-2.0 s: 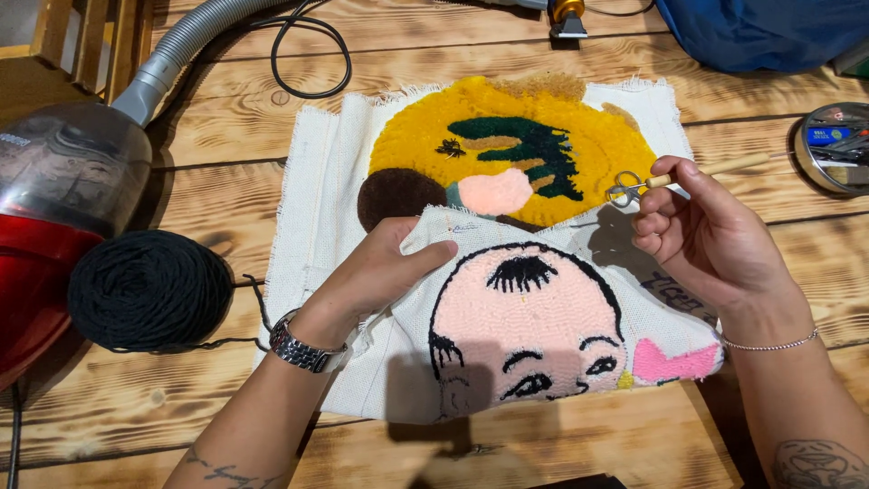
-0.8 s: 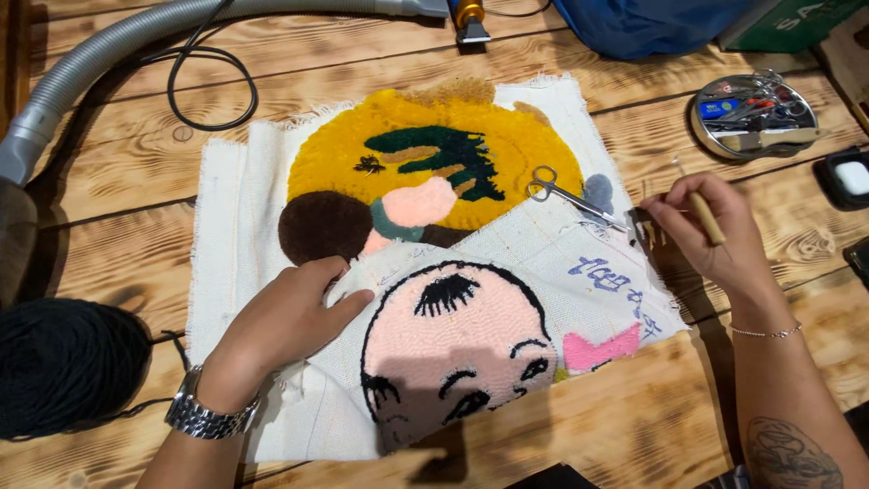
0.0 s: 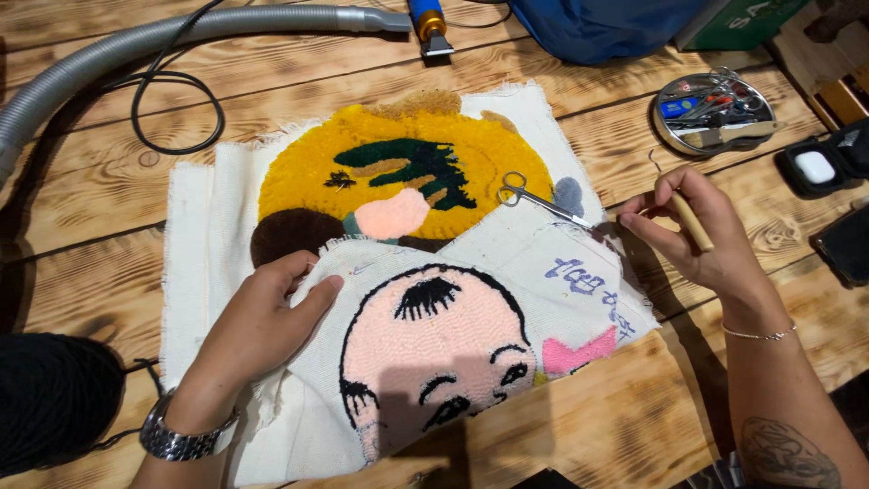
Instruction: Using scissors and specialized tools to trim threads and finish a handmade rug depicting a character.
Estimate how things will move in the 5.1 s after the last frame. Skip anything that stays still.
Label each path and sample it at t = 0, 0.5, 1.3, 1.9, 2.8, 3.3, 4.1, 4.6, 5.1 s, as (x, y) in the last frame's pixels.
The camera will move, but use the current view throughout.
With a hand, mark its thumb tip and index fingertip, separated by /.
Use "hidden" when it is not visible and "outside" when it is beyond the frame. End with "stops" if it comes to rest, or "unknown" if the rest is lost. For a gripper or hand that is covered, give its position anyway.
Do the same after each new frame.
wooden-handled needle tool: (690, 220) (429, 310) (498, 248) (401, 215) (375, 277) (362, 273) (727, 77) (818, 74) (818, 74)
silver trimming scissors: (543, 204) (543, 204) (538, 186) (470, 151) stops
rug cloth with tufted baby face: (434, 342) (418, 354) (429, 342) (432, 346) (433, 351) (435, 352) (429, 346) (428, 347) (426, 336)
metal tool tray: (711, 115) (711, 115) (711, 115) (711, 115) (711, 115) (711, 115) (711, 115) (748, 87) (711, 151)
left hand: (339, 282)/(336, 280) (332, 272)/(340, 281) (328, 274)/(333, 288) (351, 303)/(361, 294) (357, 292)/(376, 277) (358, 293)/(375, 271) (345, 291)/(366, 276) (340, 301)/(354, 275) (337, 292)/(346, 274)
right hand: (632, 217)/(659, 203) (386, 309)/(406, 289) (544, 209)/(561, 181) (441, 193)/(410, 195) (414, 276)/(405, 275) (419, 265)/(415, 263) (717, 111)/(722, 100) (709, 131)/(717, 120) (648, 193)/(652, 179)

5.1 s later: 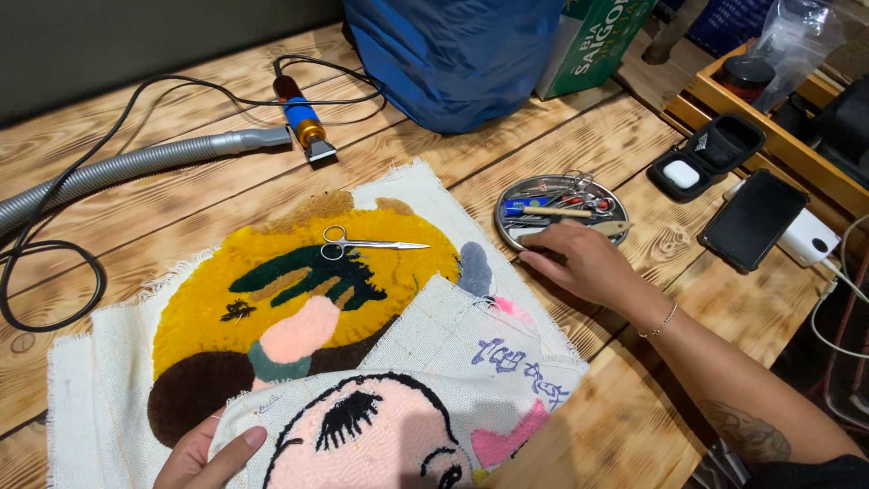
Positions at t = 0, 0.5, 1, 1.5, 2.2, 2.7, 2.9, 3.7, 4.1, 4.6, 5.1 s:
silver trimming scissors: (369, 244) (369, 244) (369, 244) (369, 244) (369, 244) (361, 244) (363, 245) (336, 315) (347, 313) (346, 321) (353, 321)
rug cloth with tufted baby face: (367, 439) (368, 433) (367, 436) (364, 438) (361, 436) (362, 442) (367, 446) (359, 460) (359, 460) stops
left hand: (260, 424)/(272, 397) (261, 427)/(271, 398) (257, 431)/(265, 401) (256, 432)/(265, 400) (252, 432)/(262, 402) (255, 429)/(273, 392) (259, 428)/(276, 397) (256, 428)/(278, 391) (268, 448)/(283, 403) (262, 434)/(276, 404) (260, 435)/(275, 407)
right hand: (528, 254)/(528, 240) (570, 212)/(556, 195) (581, 212)/(582, 194) (580, 208)/(581, 191) (578, 177)/(571, 165) (391, 253)/(387, 240) (373, 258)/(373, 247) (292, 367)/(295, 372) (312, 356)/(310, 358) (315, 366)/(306, 365) (316, 373)/(310, 369)

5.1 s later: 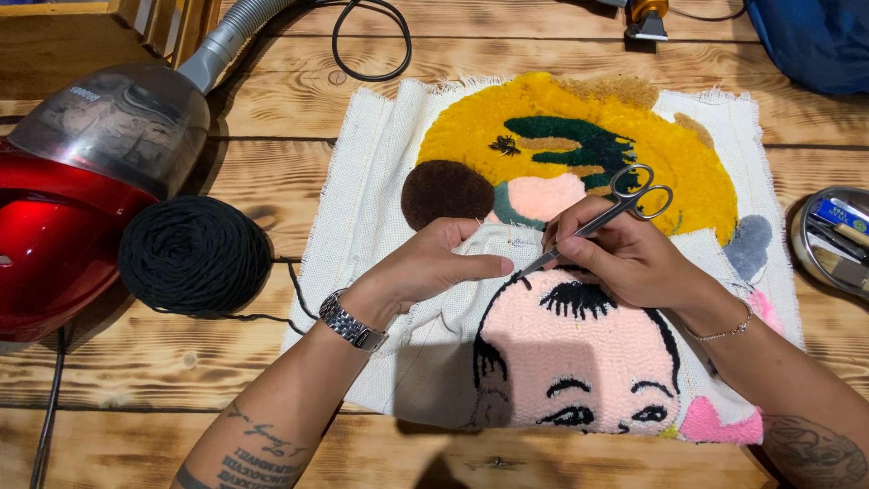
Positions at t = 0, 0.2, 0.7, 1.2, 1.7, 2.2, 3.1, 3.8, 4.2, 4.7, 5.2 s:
silver trimming scissors: (592, 224) (600, 230) (609, 225) (606, 237) (619, 226) (610, 237) (615, 245) (617, 240) (624, 230) (615, 243) (622, 237)
right hand: (571, 246)/(563, 240) (568, 255)/(562, 251) (580, 249)/(572, 241) (568, 259)/(565, 253) (584, 249)/(580, 241) (571, 259)/(566, 251) (569, 266)/(566, 258) (574, 261)/(573, 252) (587, 254)/(584, 245) (572, 263)/(570, 254) (583, 259)/(582, 250)

